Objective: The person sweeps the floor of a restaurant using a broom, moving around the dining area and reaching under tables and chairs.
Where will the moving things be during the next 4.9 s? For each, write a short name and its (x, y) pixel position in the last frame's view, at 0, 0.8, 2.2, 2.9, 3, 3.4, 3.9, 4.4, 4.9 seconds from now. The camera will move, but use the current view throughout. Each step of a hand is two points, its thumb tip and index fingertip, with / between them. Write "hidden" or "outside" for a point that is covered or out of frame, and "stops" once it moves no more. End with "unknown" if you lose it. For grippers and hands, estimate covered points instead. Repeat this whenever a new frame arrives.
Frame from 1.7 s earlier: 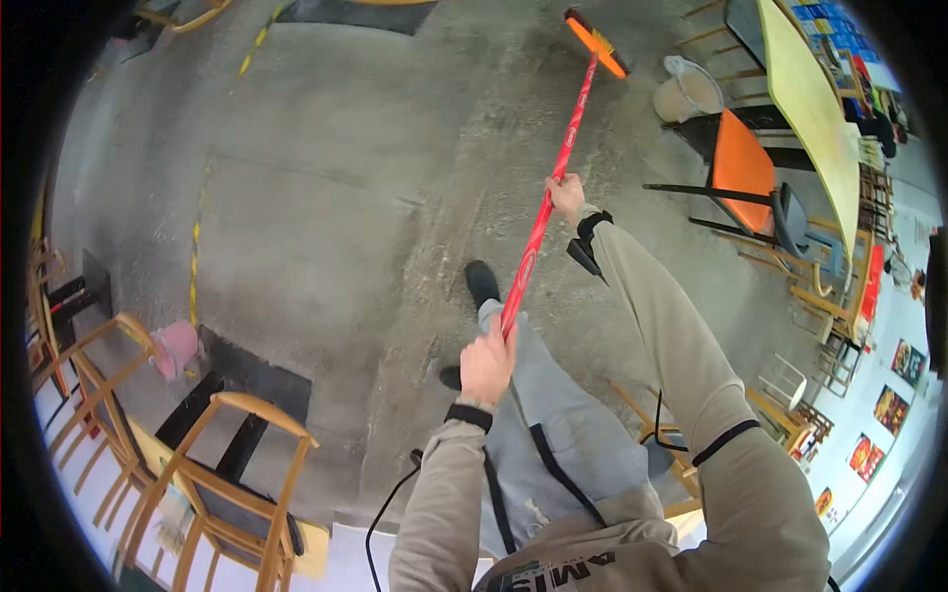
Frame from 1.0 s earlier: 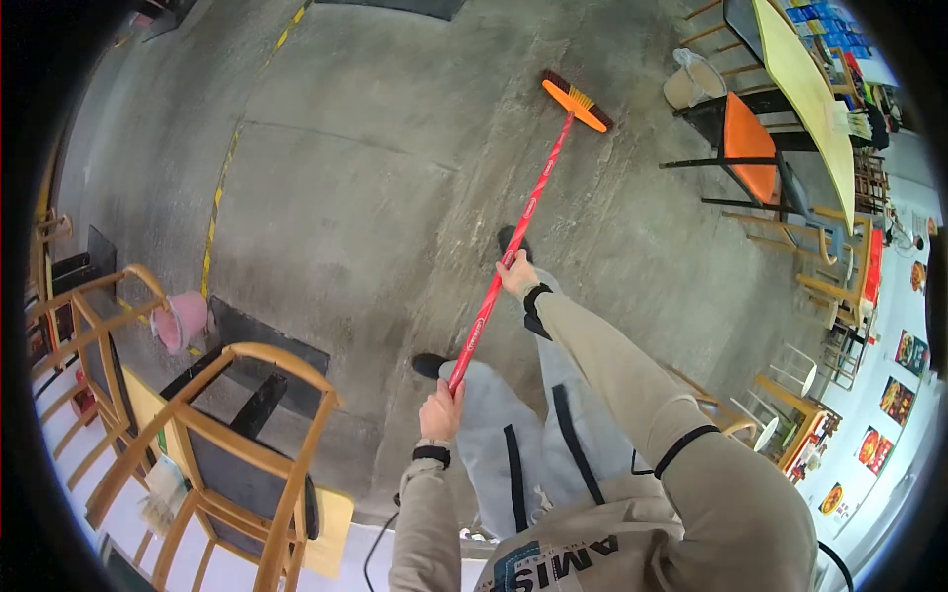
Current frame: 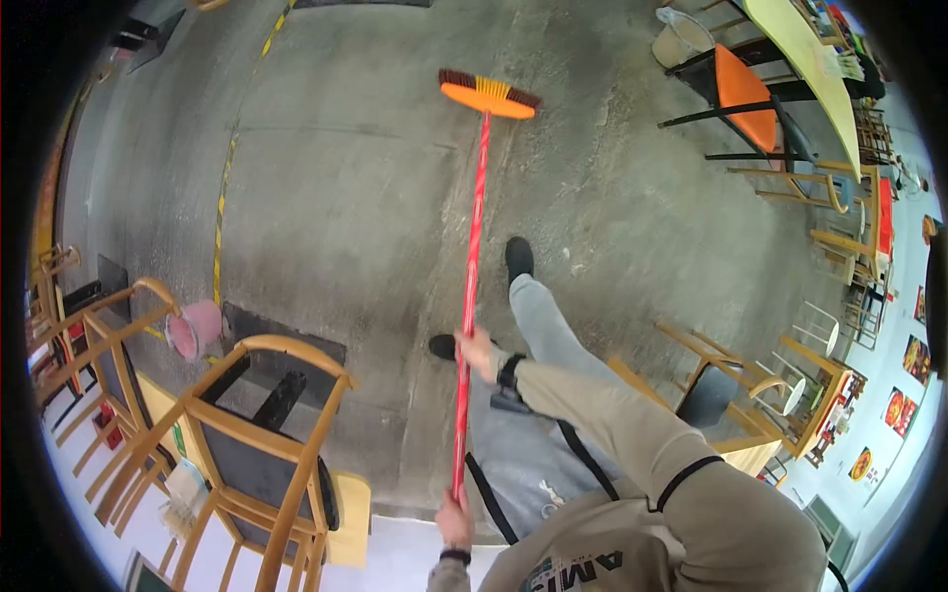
broom with red handle and orange head: (476, 244) (586, 178) (515, 189) (540, 289) (541, 309) (539, 400) (524, 336) (519, 290) (528, 331)
left hand: (462, 488)/(456, 495) (534, 328)/(516, 339) (538, 356)/(530, 368) (515, 445)/(508, 430) (520, 455)/(516, 439) (561, 500)/(554, 487) (555, 401)/(550, 400) (553, 350)/(556, 331) (604, 421)/(590, 421)
right hand: (456, 331)/(456, 337) (545, 231)/(550, 230) (508, 244)/(507, 247) (551, 432)/(546, 428) (553, 463)/(549, 455) (563, 573)/(561, 569) (609, 483)/(606, 476) (603, 387)/(600, 378) (663, 506)/(664, 506)

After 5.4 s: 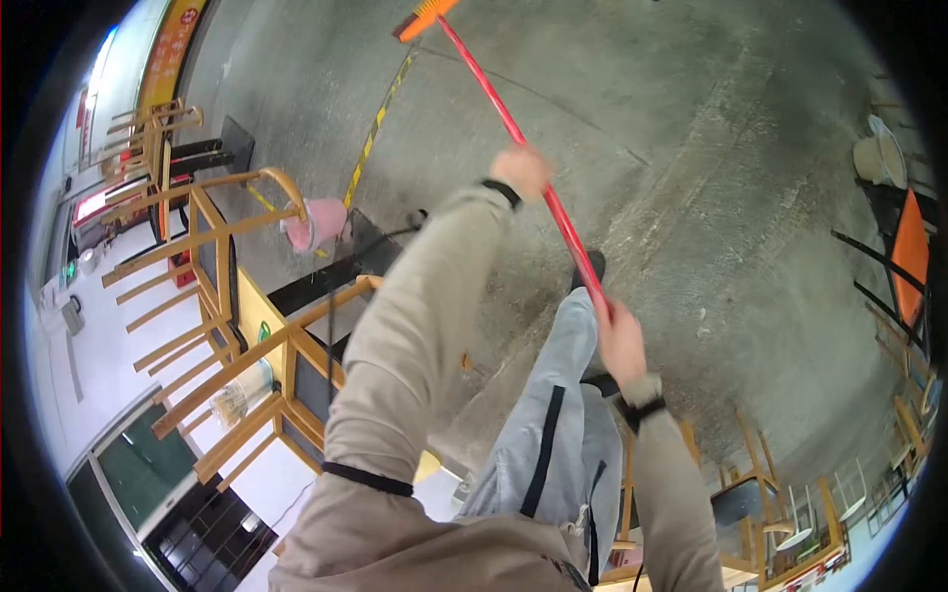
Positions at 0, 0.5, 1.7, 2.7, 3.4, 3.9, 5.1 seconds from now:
broom with red handle and orange head: (511, 127) (536, 172) (508, 184) (674, 381) (435, 255) (482, 302) (665, 540)
left hand: (538, 182)/(535, 176) (551, 218)/(542, 190) (557, 239)/(553, 237) (738, 493)/(734, 478) (493, 278)/(486, 281) (564, 346)/(553, 330) (679, 551)/(683, 524)
right hand: (600, 302)/(604, 308) (616, 298)/(603, 313) (617, 340)/(624, 351) (759, 556)/(762, 561) (538, 362)/(557, 369) (606, 413)/(621, 410) outside

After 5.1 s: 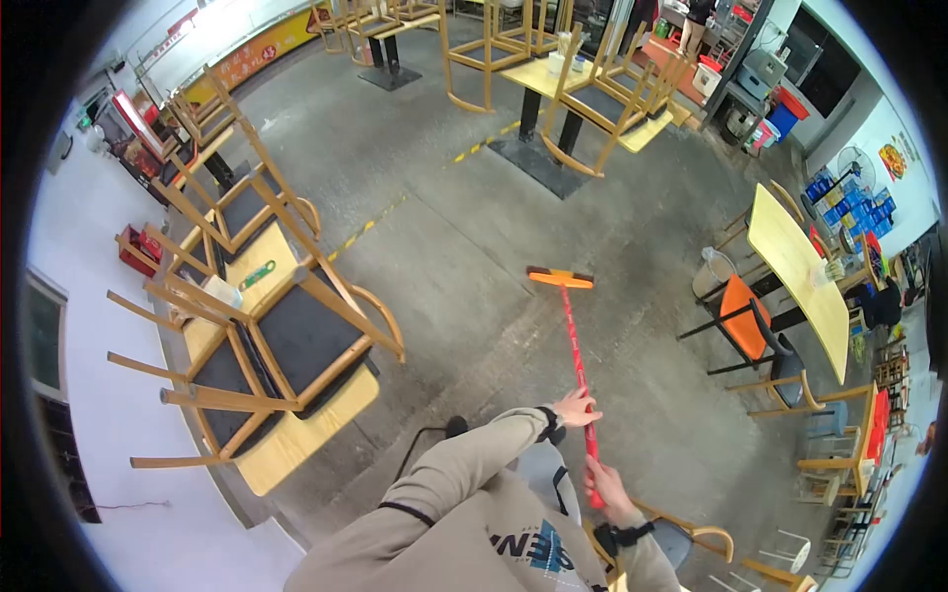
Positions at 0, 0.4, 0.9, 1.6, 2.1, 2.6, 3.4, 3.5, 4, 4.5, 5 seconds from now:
broom with red handle and orange head: (576, 352) (503, 392) (467, 437) (362, 521) (310, 550) (364, 508) (361, 501) (351, 519) (304, 590) (249, 573) (211, 559)
left hand: (600, 418)/(591, 404) (493, 447)/(492, 459) (429, 485)/(429, 497) (319, 562)/(319, 568) outside (297, 589)/(291, 588) (304, 575)/(299, 574) outside outside outside (218, 589)/outside
right hand: (587, 461)/(584, 473) (469, 457)/(468, 463) (464, 514)/(461, 516) (347, 526)/(349, 531) (311, 542)/(313, 543) (354, 518)/(352, 521) (357, 509)/(362, 512) (344, 527)/(348, 532) outside outside/(276, 591) (226, 557)/(229, 560)

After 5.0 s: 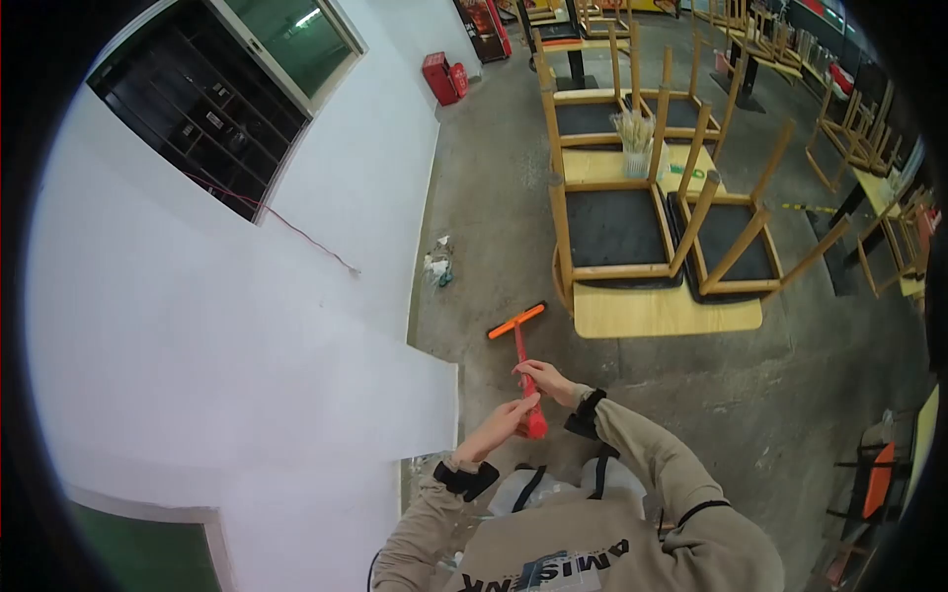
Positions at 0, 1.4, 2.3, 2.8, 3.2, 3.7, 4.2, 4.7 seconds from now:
broom with red handle and orange head: (523, 357) (467, 199) (441, 85) (484, 48) (516, 20) (568, 7) (635, 18) (681, 28)
left hand: (533, 397)/(536, 415) (481, 161)/(473, 174) (412, 77)/(419, 76) (428, 84)/(430, 87) (479, 48)/(482, 51) (534, 16)/(537, 18) (595, 21)/(598, 24) (646, 21)/(648, 25)
right hand: (522, 367)/(516, 372) (488, 208)/(479, 217) (437, 85)/(444, 87) (480, 48)/(484, 50) (513, 19)/(516, 22) (570, 4)/(573, 7) (640, 15)/(643, 18) (689, 23)/(692, 27)

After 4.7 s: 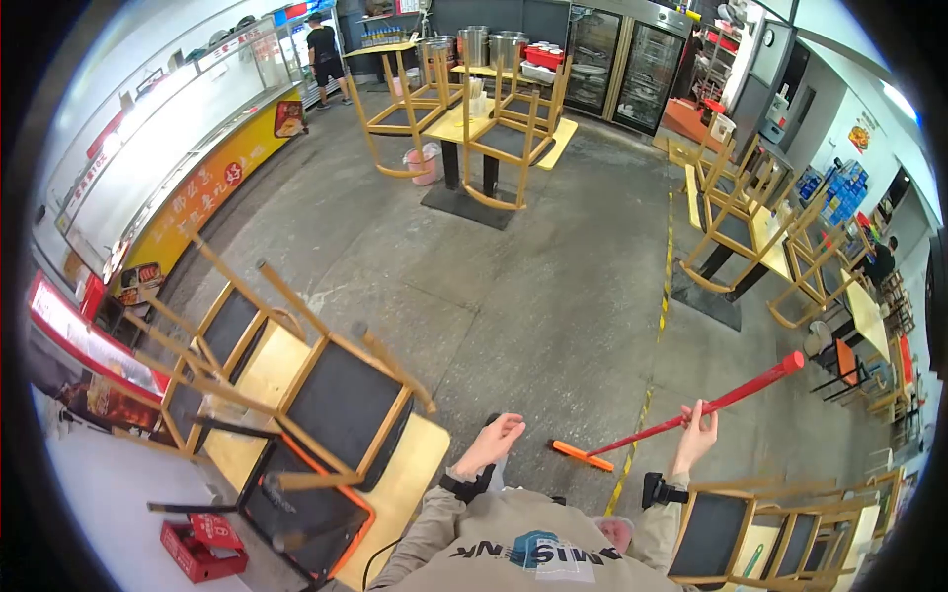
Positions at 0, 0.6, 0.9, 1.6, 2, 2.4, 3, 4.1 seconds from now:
broom with red handle and orange head: (674, 423) (679, 320) (683, 234) (654, 126) (640, 100) (635, 79) (595, 64) (527, 79)
left hand: (522, 428)/(520, 420) (589, 248)/(588, 250) (621, 212)/(618, 219) (643, 136)/(649, 147) (636, 116)/(637, 117) (629, 92)/(629, 94) (588, 76)/(589, 77) (547, 83)/(547, 85)
right hand: (701, 403)/(703, 402) (700, 309)/(704, 314) (690, 222)/(692, 225) (665, 105)/(661, 109) (666, 81)/(654, 87) (654, 63)/(650, 68) (609, 50)/(610, 53) (553, 80)/(551, 83)

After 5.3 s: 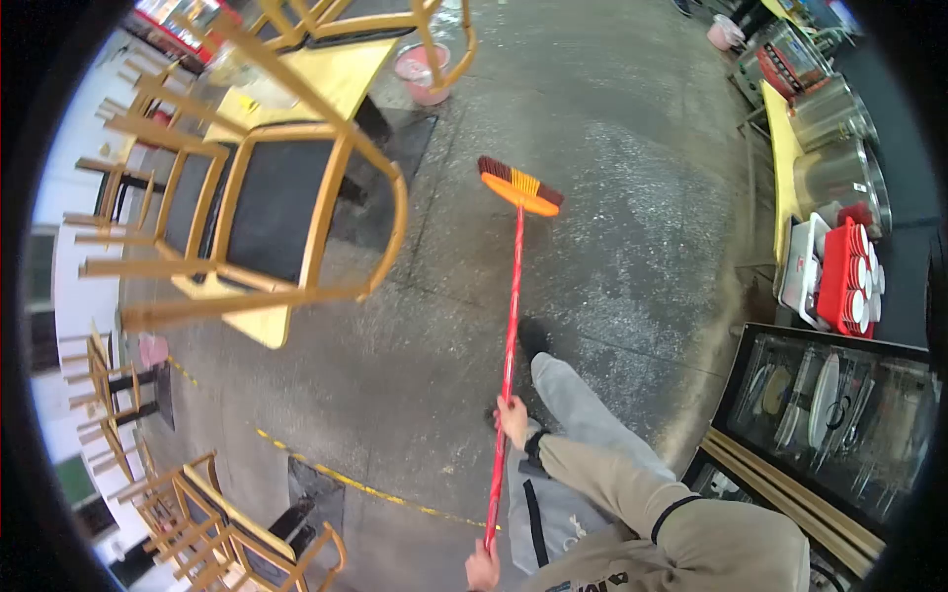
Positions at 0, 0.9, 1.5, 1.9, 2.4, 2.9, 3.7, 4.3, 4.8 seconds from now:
broom with red handle and orange head: (511, 337) (522, 321) (461, 425) (496, 242) (483, 241) (436, 429) (485, 313) (573, 169) (523, 236)
left hand: (494, 540)/(486, 547) (465, 467)/(461, 479) outside (496, 402)/(493, 420) (471, 367)/(469, 384) (459, 570)/(458, 575) (484, 501)/(474, 508) (547, 257)/(531, 267) (435, 347)/(422, 347)
right hand: (498, 396)/(500, 401) (503, 360)/(516, 349) (451, 479)/(452, 490) (489, 283)/(493, 279) (478, 286)/(479, 282) (442, 489)/(449, 488) (474, 356)/(475, 355) (562, 228)/(550, 236) (486, 326)/(481, 326)

